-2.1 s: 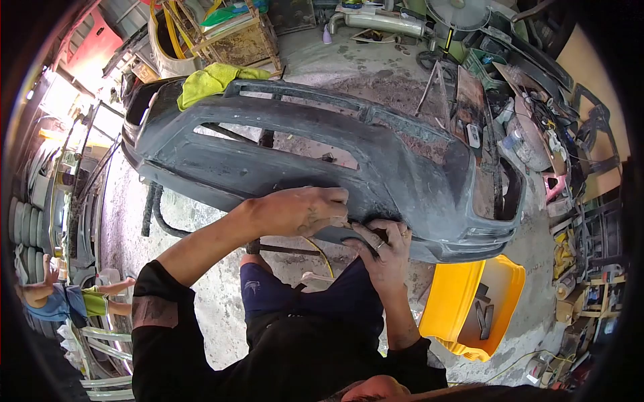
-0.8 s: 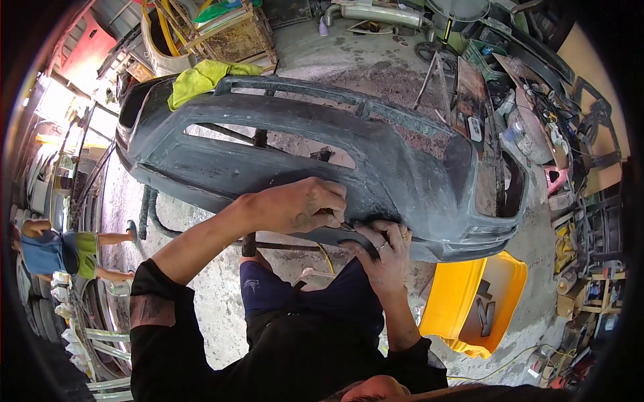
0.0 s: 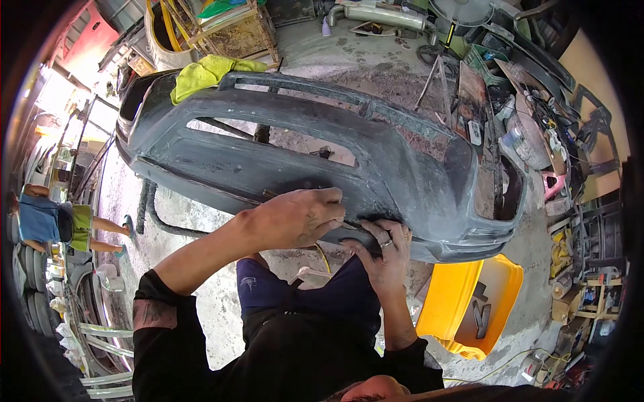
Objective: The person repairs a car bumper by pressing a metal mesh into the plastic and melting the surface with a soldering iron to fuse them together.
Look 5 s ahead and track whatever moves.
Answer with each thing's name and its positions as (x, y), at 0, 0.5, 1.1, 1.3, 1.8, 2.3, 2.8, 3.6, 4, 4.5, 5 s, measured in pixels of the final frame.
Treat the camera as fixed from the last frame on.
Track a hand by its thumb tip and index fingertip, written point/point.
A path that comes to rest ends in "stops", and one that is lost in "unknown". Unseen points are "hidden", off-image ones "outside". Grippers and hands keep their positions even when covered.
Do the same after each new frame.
thin metal scraping tool: (311, 209) (307, 219) (306, 225) (307, 228) (306, 228) (307, 224) (309, 213) (315, 206) (312, 208) stops
left hand: (332, 227)/(334, 221) (325, 242)/(331, 229) (321, 245)/(330, 232) (325, 245)/(337, 233) (319, 242)/(328, 231) (327, 241)/(335, 230) (324, 231)/(330, 224) (336, 224)/(341, 220) (327, 229)/(339, 222) stops

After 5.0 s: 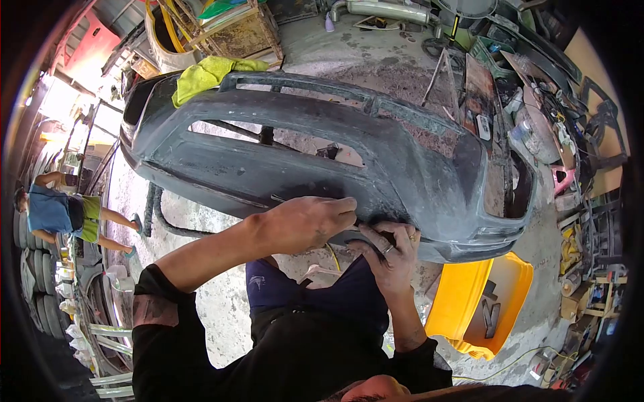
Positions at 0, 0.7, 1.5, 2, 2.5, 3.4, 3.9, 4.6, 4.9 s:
thin metal scraping tool: (316, 214) (316, 211) (272, 287) (254, 304) (235, 303) (254, 181) (304, 198) stops
left hand: (327, 233)/(333, 227) (327, 225)/(330, 222) (279, 292)/(281, 280) (261, 307)/(262, 298) (241, 306)/(243, 301) (278, 204)/(285, 191) (322, 222)/(335, 209) (324, 228)/(338, 213) (322, 226)/(338, 214)
right hand: (353, 247)/(361, 226) (353, 247)/(364, 223) (358, 243)/(371, 229) (358, 242)/(371, 227) (357, 242)/(373, 226) (300, 283)/(304, 273) (330, 269)/(333, 252) (328, 286)/(339, 263) (343, 252)/(347, 227)

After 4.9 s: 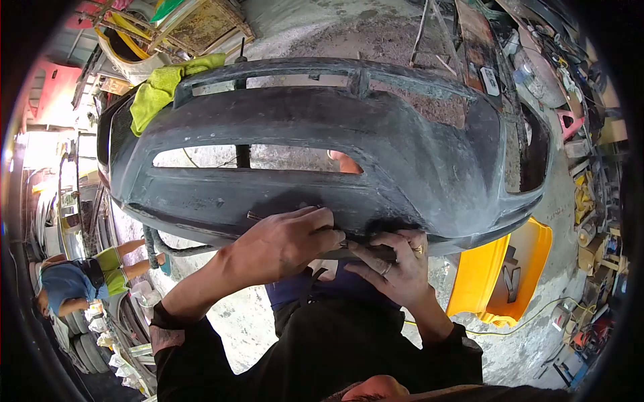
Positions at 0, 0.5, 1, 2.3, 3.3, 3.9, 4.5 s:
left hand: (325, 251)/(339, 236) (317, 250)/(322, 240) (320, 250)/(331, 242) (308, 256)/(335, 241) (322, 258)/(340, 242) (327, 250)/(325, 247) (325, 252)/(328, 245)
right hand: (353, 267)/(353, 245) (355, 260)/(363, 243) (362, 257)/(341, 245) (357, 262)/(348, 245) stops

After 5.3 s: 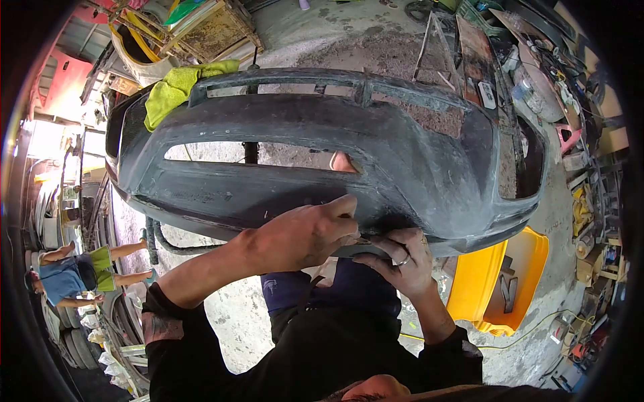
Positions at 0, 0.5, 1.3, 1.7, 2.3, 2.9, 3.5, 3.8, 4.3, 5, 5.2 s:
thin metal scraping tool: (315, 228) (313, 230) (292, 220) (239, 230) (269, 223) (273, 218) (275, 220) (271, 226) (273, 224) stops
left hand: (338, 250)/(337, 240) (351, 242)/(343, 238) (329, 229)/(335, 219) (267, 240)/(273, 227) (299, 242)/(299, 232) (298, 240)/(301, 233) (295, 240)/(309, 232) (297, 240)/(306, 233) (302, 241)/(309, 233) (306, 240)/(307, 235) (310, 242)/(313, 238)
right hand: (359, 260)/(369, 240) (360, 260)/(372, 238) (362, 259)/(370, 234) (322, 269)/(324, 248) (331, 256)/(326, 236) (333, 253)/(323, 238) (330, 256)/(329, 235) (327, 257)/(322, 238) stops

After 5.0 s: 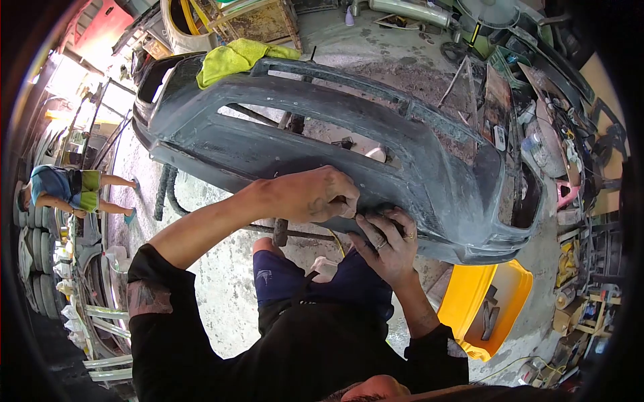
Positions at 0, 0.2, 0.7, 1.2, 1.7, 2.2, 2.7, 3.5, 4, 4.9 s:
thin metal scraping tool: (317, 195) (320, 196) (318, 192) (327, 194) (303, 183) (303, 187) (301, 188) (303, 186) (300, 191) (300, 192)
left hand: (345, 211)/(346, 208) (348, 214)/(351, 212) (343, 214)/(342, 208) (347, 216)/(356, 209) (322, 204)/(333, 198) (320, 205)/(327, 203) (324, 207)/(327, 204) (325, 207)/(331, 201) (330, 211)/(330, 206) (309, 210)/(338, 205)
right hand: (354, 237)/(356, 217) (354, 237)/(357, 217) (363, 235)/(375, 227) (358, 237)/(362, 219) (352, 234)/(359, 216) (342, 234)/(340, 212) (338, 232)/(335, 211) (342, 230)/(341, 213) stops

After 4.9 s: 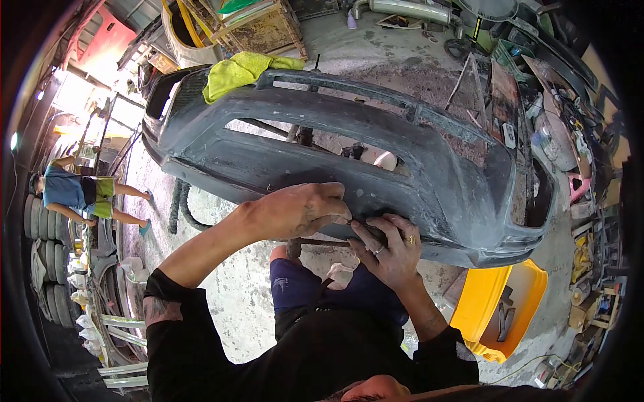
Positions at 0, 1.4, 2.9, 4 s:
thin metal scraping tool: (311, 205) (313, 205) (308, 191) (307, 198)
left hand: (321, 222)/(349, 217) (337, 221)/(349, 218) (328, 213)/(330, 208) (330, 218)/(334, 215)

